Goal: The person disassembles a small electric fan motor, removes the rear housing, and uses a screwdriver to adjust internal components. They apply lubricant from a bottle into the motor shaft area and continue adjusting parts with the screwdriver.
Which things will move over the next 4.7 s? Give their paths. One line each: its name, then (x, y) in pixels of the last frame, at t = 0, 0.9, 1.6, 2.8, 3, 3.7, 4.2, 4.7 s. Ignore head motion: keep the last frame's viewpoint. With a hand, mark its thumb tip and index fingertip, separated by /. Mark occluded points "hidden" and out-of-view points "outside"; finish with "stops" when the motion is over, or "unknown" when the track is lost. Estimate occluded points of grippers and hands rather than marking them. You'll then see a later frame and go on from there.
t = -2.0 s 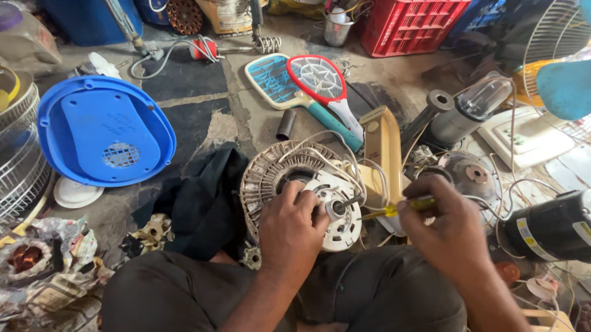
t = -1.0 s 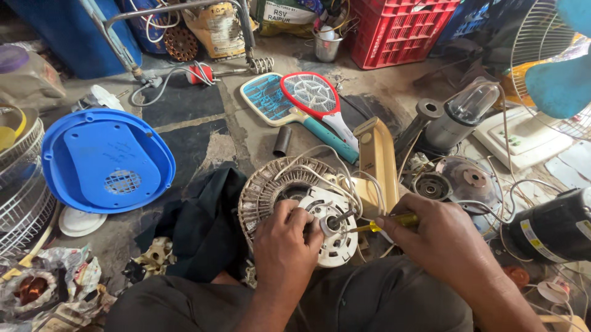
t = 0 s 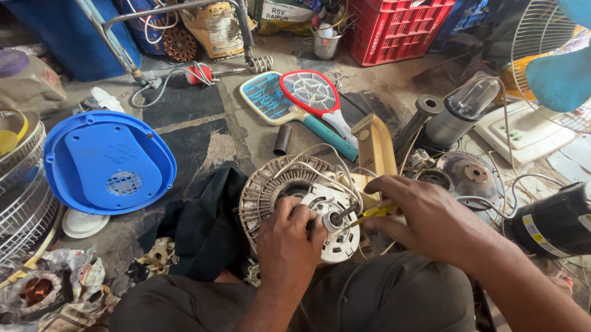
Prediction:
yellow-handled screwdriver: (371, 214) (369, 208) (368, 213) (359, 235) (356, 232) (348, 220) (342, 229) (343, 226)
right hand: (367, 222)/(371, 189) (363, 216)/(369, 189) (377, 220)/(371, 202) (358, 242)/(362, 225) (358, 237)/(354, 220) (349, 232)/(350, 212) (345, 233)/(327, 215) (349, 228)/(345, 216)

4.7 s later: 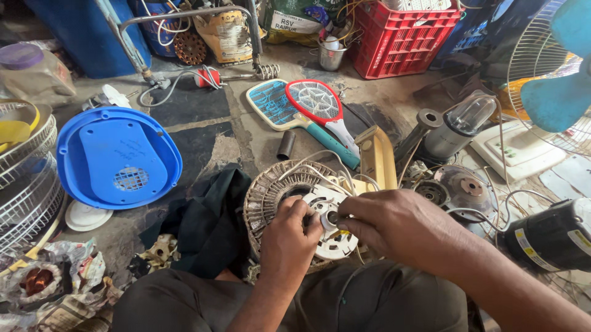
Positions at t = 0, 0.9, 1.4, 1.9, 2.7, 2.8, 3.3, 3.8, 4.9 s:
yellow-handled screwdriver: (344, 231) hidden hidden hidden (412, 250) (412, 241) (372, 220) (368, 220) (374, 213)
white round motor housing cover: (329, 224) (333, 224) (321, 220) (326, 214) (321, 212) (321, 212) (331, 222) (334, 226) (338, 226)
small metal fan motor with shaft: hidden (337, 218) (319, 230) (332, 207) (324, 205) (325, 205) (317, 230) stops
left hand: (320, 217)/(309, 213) (324, 217)/(312, 215) (331, 263)/(283, 194) (343, 240)/(302, 182) (332, 243)/(299, 184) (332, 244)/(300, 184) (332, 250)/(307, 191) (335, 254)/(313, 192) (343, 255)/(322, 197)
right hand: (350, 233)/(346, 221) (392, 218)/(390, 199) (332, 231)/(346, 204) (342, 224)/(355, 206) (443, 217)/(434, 205) (449, 206)/(441, 196) (377, 217)/(386, 187) (375, 220)/(373, 203) (385, 216)/(382, 199)

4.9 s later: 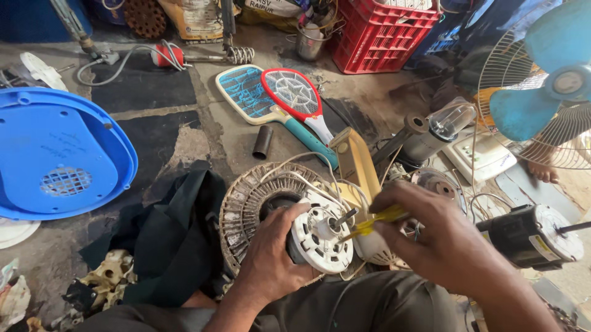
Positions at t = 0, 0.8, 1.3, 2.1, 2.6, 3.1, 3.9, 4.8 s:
yellow-handled screwdriver: (368, 225) (373, 223) (369, 225) (368, 224) (369, 283) (402, 271) outside (470, 295)
white round motor housing cover: (322, 234) (323, 237) (322, 237) (323, 240) (324, 239) (373, 207) (498, 313) (499, 293)
small metal fan motor with shaft: (299, 243) (297, 246) (298, 244) (299, 246) (298, 244) (309, 240) (283, 233) (293, 238)
left hand: (327, 266)/(306, 203) (322, 269)/(304, 208) (321, 267)/(304, 207) (320, 269)/(307, 209) (326, 265)/(305, 203) (323, 267)/(293, 195) (288, 254)/(276, 200) (299, 259)/(298, 211)
right hand: (379, 229)/(375, 210) (385, 216)/(388, 202) (373, 220)/(374, 205) (373, 224)/(377, 198) (351, 238)/(342, 236) (399, 216)/(388, 221) (499, 324)/(509, 328) (473, 270)/(477, 261)

